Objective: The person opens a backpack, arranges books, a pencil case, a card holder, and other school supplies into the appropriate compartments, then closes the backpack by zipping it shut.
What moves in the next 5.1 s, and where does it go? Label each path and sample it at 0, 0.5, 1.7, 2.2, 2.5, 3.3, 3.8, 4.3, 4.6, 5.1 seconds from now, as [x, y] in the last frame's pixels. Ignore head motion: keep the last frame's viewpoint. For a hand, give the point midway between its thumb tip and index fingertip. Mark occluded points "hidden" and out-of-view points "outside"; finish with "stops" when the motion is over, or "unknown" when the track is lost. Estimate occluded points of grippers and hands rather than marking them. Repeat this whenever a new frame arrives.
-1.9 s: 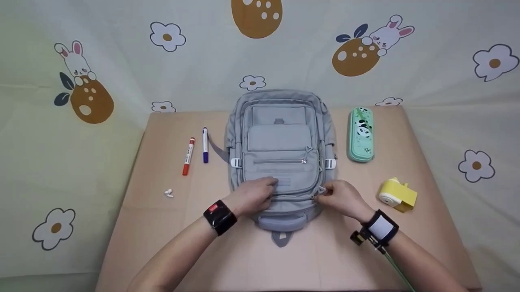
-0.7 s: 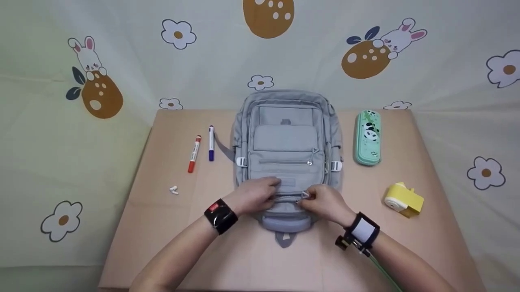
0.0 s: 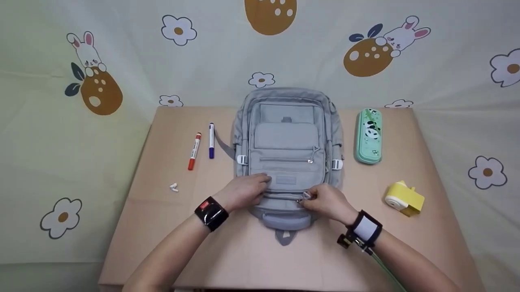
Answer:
left hand: [262, 191] [264, 191] [244, 183] [247, 180] [249, 182] [262, 202] [260, 201] [256, 202] [256, 201] [247, 194]
right hand: [303, 208] [285, 205] [283, 206] [275, 205] [270, 204] [282, 192] [295, 203] stops

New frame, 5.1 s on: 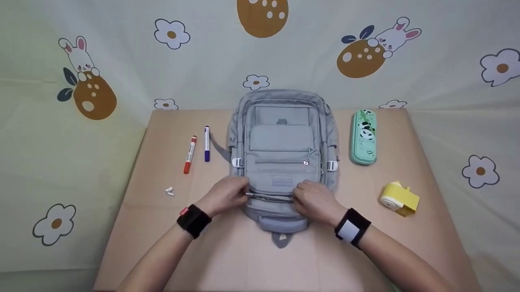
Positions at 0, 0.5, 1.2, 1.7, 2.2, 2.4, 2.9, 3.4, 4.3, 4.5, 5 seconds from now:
left hand: [243, 197] [234, 186] [233, 185] [230, 168] [232, 166] [232, 166] [232, 160] [233, 144] [227, 140] [234, 145] [262, 189]
right hand: [293, 203] [294, 203] [278, 201] [281, 201] [277, 204] [266, 204] [260, 201] [260, 201] [300, 192] [303, 192] [304, 191]

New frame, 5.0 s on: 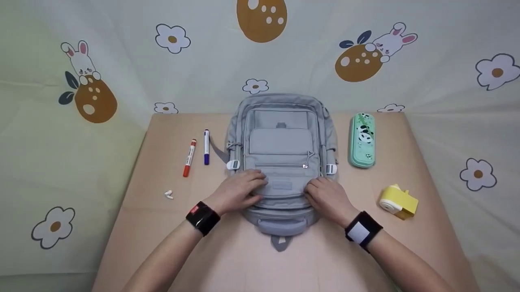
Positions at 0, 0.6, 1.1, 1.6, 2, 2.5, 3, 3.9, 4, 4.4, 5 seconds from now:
green panda pencil case: [362, 140] [362, 140] [362, 140] [362, 140] [362, 140] [363, 140] [362, 140] [362, 170] [355, 178] [307, 171] [299, 163]
left hand: [261, 191] [266, 190] [265, 187] [264, 172] [261, 159] [261, 147] [262, 141] stops
right hand: [303, 194] [305, 187] [306, 180] [309, 175] [346, 156] [359, 151] [356, 148] [365, 182] [358, 190] [309, 182] [289, 167]

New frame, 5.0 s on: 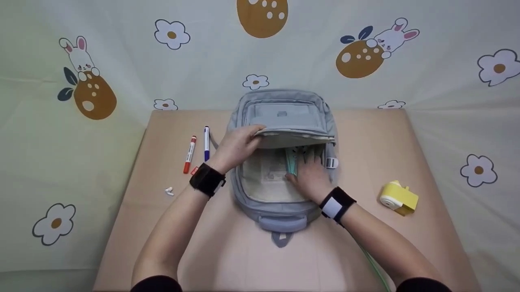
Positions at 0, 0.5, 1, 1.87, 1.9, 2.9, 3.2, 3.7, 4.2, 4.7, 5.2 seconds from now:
yellow pencil sharpener: [398, 198] [398, 198] [398, 198] [394, 194] [394, 194] [307, 179] [277, 173] [261, 163] [261, 163] [268, 163] [268, 163]
left hand: [262, 134] [262, 135] [262, 135] [262, 136] [262, 136] [262, 134] [261, 134] [262, 133] [262, 134] [261, 136] [263, 147]
right hand: [290, 164] [321, 171] [384, 188] [391, 196] [390, 196] [305, 180] [276, 174] [261, 161] [262, 162] [270, 179] [318, 150]

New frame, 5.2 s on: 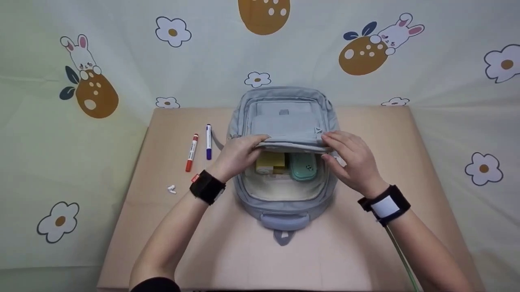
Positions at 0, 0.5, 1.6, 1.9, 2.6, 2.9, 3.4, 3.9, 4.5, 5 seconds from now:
left hand: [265, 145] [269, 165] [265, 205] [266, 203] [241, 142] [238, 139] [235, 141] [233, 140] [233, 143] [235, 154]
right hand: [320, 148] [317, 167] [314, 199] [311, 194] [267, 177] [255, 177] [248, 181] stops

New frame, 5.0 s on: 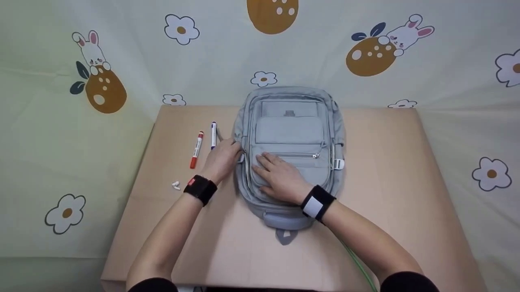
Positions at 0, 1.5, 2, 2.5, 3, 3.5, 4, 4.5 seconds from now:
left hand: [239, 152] [240, 159] [238, 164] [240, 174] [240, 176] [240, 187] stops
right hand: [253, 179] [284, 186] stops

